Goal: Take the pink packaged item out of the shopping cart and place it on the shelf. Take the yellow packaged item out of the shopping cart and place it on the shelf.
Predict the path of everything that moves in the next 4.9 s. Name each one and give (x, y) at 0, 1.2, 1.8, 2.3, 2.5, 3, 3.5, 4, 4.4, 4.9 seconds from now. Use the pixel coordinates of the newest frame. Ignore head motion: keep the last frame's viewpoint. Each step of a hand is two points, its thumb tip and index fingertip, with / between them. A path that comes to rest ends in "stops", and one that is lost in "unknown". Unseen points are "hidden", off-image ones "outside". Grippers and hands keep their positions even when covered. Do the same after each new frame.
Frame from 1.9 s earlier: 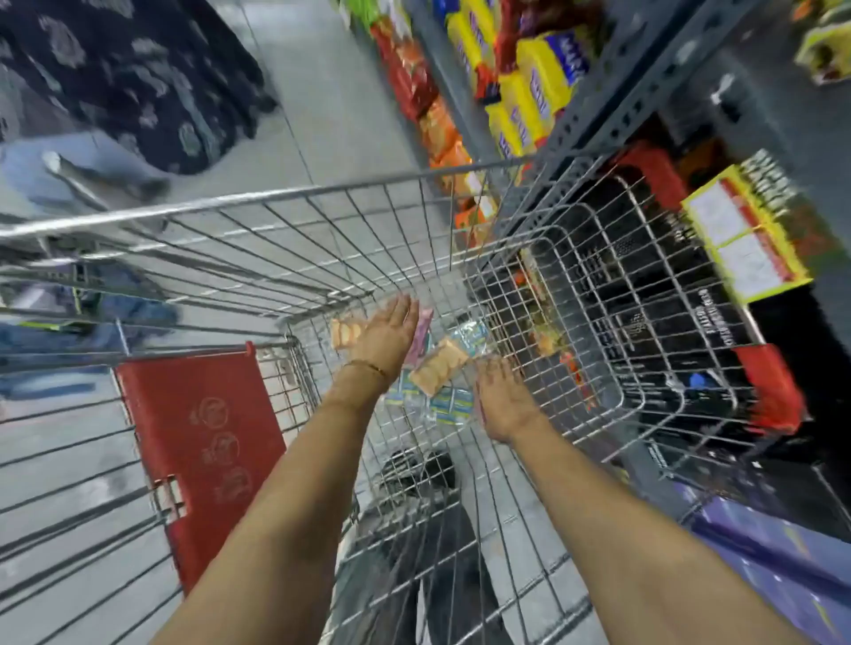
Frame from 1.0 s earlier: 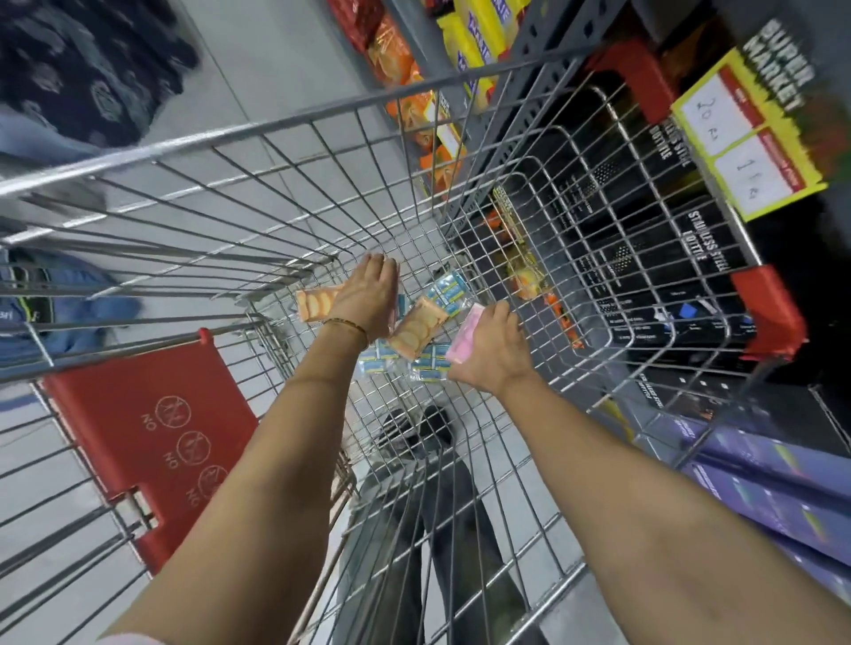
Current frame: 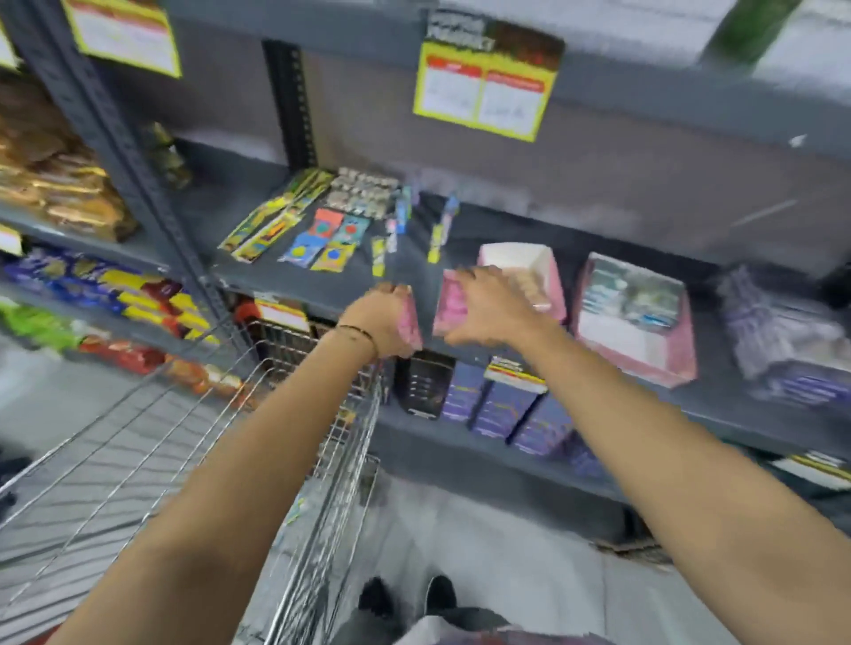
pink packet: (410, 322) (504, 279) stops
pink packet: (449, 305) (533, 282) stops
yellow biscuit-print packet: (188, 528) (188, 528) (188, 528) (188, 528) (192, 524) (203, 515) (223, 509) (238, 513) (228, 491) (337, 336)
yellow biscuit-print packet: (263, 487) (263, 487) (263, 487) (263, 487) (263, 487) (253, 501) (266, 506) (263, 501) (248, 455) (377, 333)
left hand: (412, 338)/(402, 300) (511, 286)/(501, 284) (476, 295)/(463, 254) (234, 444)/(183, 414) (194, 508)/(143, 478) (184, 544)/(176, 508) (230, 507)/(192, 504) (246, 519)/(208, 488) (219, 490)/(204, 470) (345, 362)/(321, 303)
right hand: (443, 338)/(456, 282) (547, 300)/(533, 283) (495, 277)/(487, 245) (264, 412)/(244, 376) (221, 473)/(202, 433) (244, 508)/(245, 460) (257, 520)/(251, 467) (263, 514)/(243, 463) (252, 482)/(237, 420) (382, 370)/(371, 294)

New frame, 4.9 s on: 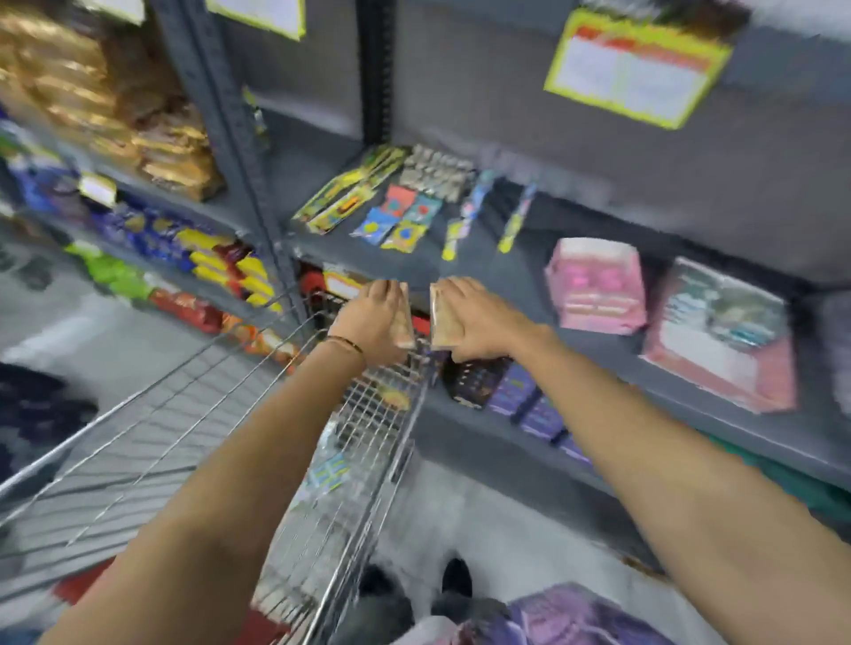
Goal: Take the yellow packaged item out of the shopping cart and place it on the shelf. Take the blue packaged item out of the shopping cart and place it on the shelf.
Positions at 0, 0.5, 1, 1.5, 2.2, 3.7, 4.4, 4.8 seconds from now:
yellow biscuit-print packet: (404, 318) (587, 277) (591, 270) (584, 265) stops
yellow biscuit-print packet: (444, 319) (630, 284) (622, 273) (621, 271) hidden hidden hidden hidden
blue striped packet: (279, 456) (279, 456) (279, 456) (279, 456) (279, 456) (292, 454) (292, 471) (294, 462)
blue striped packet: (319, 424) (319, 424) (319, 424) (319, 424) (319, 424) (310, 438) stops
left hand: (411, 345)/(392, 283) (592, 309)/(585, 246) (587, 260)/(587, 261) (575, 272)/(584, 267) (580, 295)/(573, 244) (293, 456)/(273, 439) (288, 469)/(284, 436) (290, 460)/(281, 432)
right hand: (447, 357)/(443, 279) (628, 328)/(625, 266) (632, 302)/(607, 260) (634, 296)/(621, 280) (616, 276)/(606, 247) (309, 453)/(312, 412) (325, 445)/(303, 414) (320, 449)/(304, 415)

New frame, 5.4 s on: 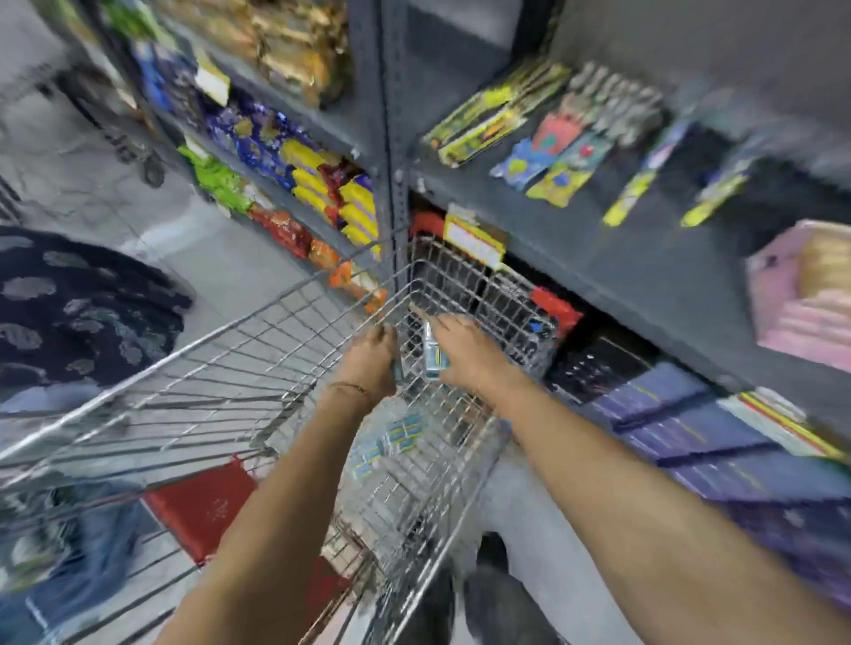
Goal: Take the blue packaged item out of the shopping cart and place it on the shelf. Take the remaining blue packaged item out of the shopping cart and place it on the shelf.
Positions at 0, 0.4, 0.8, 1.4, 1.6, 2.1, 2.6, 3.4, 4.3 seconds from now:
blue striped packet: (396, 364) (664, 357) outside outside outside outside outside hidden hidden
blue striped packet: (433, 350) (720, 357) outside outside outside outside outside outside hidden
left hand: (388, 378)/(387, 327) (611, 363)/(622, 279) outside outside outside outside outside outside (352, 420)/(338, 376)
right hand: (439, 377)/(431, 319) (695, 382)/(705, 300) outside outside outside outside outside outside (391, 385)/(370, 368)

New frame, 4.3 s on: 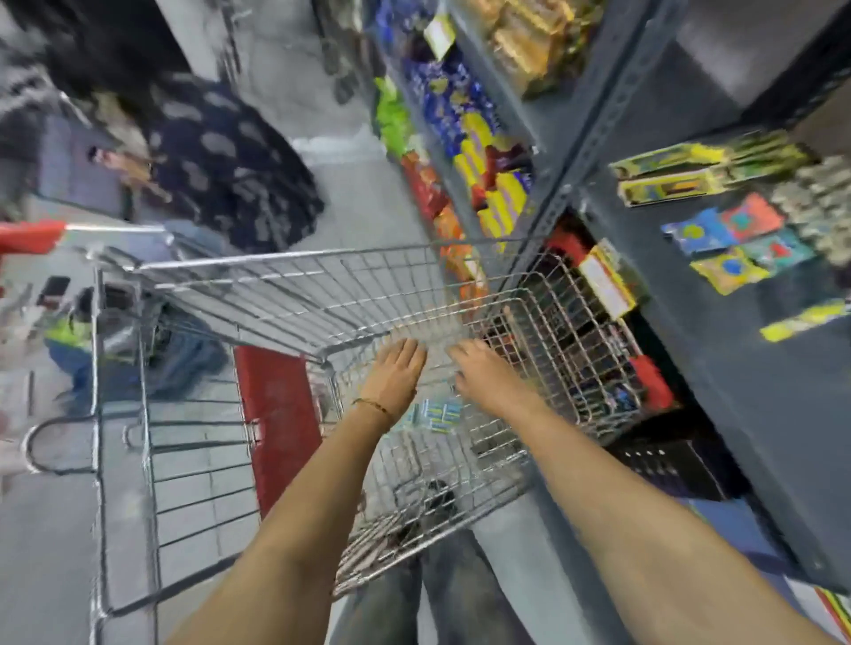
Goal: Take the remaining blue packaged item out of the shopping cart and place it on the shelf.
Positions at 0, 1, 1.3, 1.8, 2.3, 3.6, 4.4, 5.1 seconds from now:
blue striped packet: (408, 416) (396, 403) (403, 416) (403, 414) (469, 359) outside outside outside
blue striped packet: (441, 415) (435, 399) (432, 402) (426, 406) (507, 362) outside outside outside
left hand: (412, 381)/(419, 337) (407, 407)/(384, 394) (395, 431)/(396, 388) (393, 429)/(395, 389) (449, 365)/(458, 329) outside outside outside
right hand: (460, 370)/(450, 345) (425, 408)/(454, 377) (445, 420)/(430, 382) (441, 419)/(436, 384) (496, 388)/(515, 344) outside outside outside

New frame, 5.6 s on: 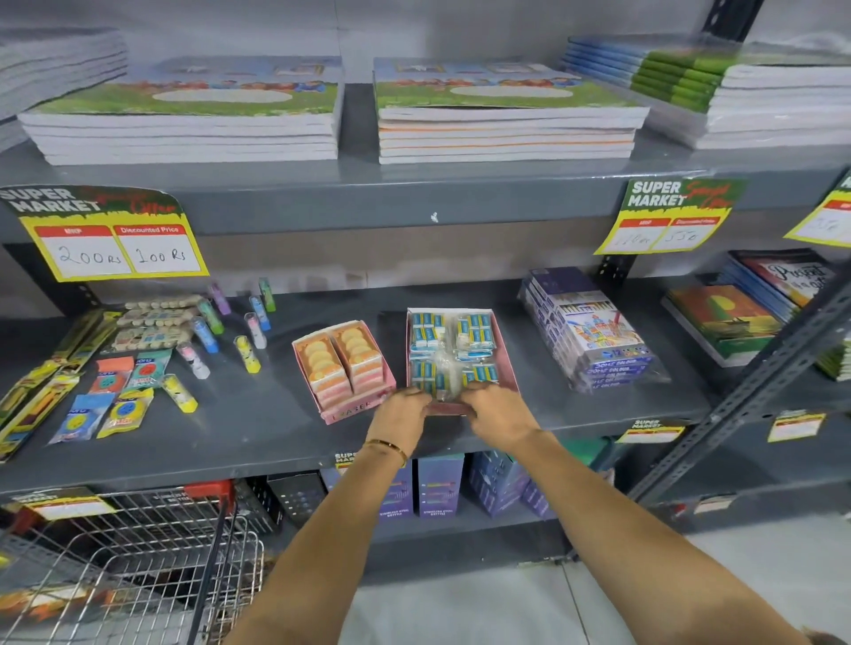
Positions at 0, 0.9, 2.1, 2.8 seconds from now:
left hand: (421, 403)/(430, 401) (369, 400)/(378, 383) (327, 413)/(337, 388) (322, 415)/(333, 391)
right hand: (473, 409)/(460, 403) (418, 394)/(401, 384) (366, 400)/(349, 386) (362, 402)/(354, 389)

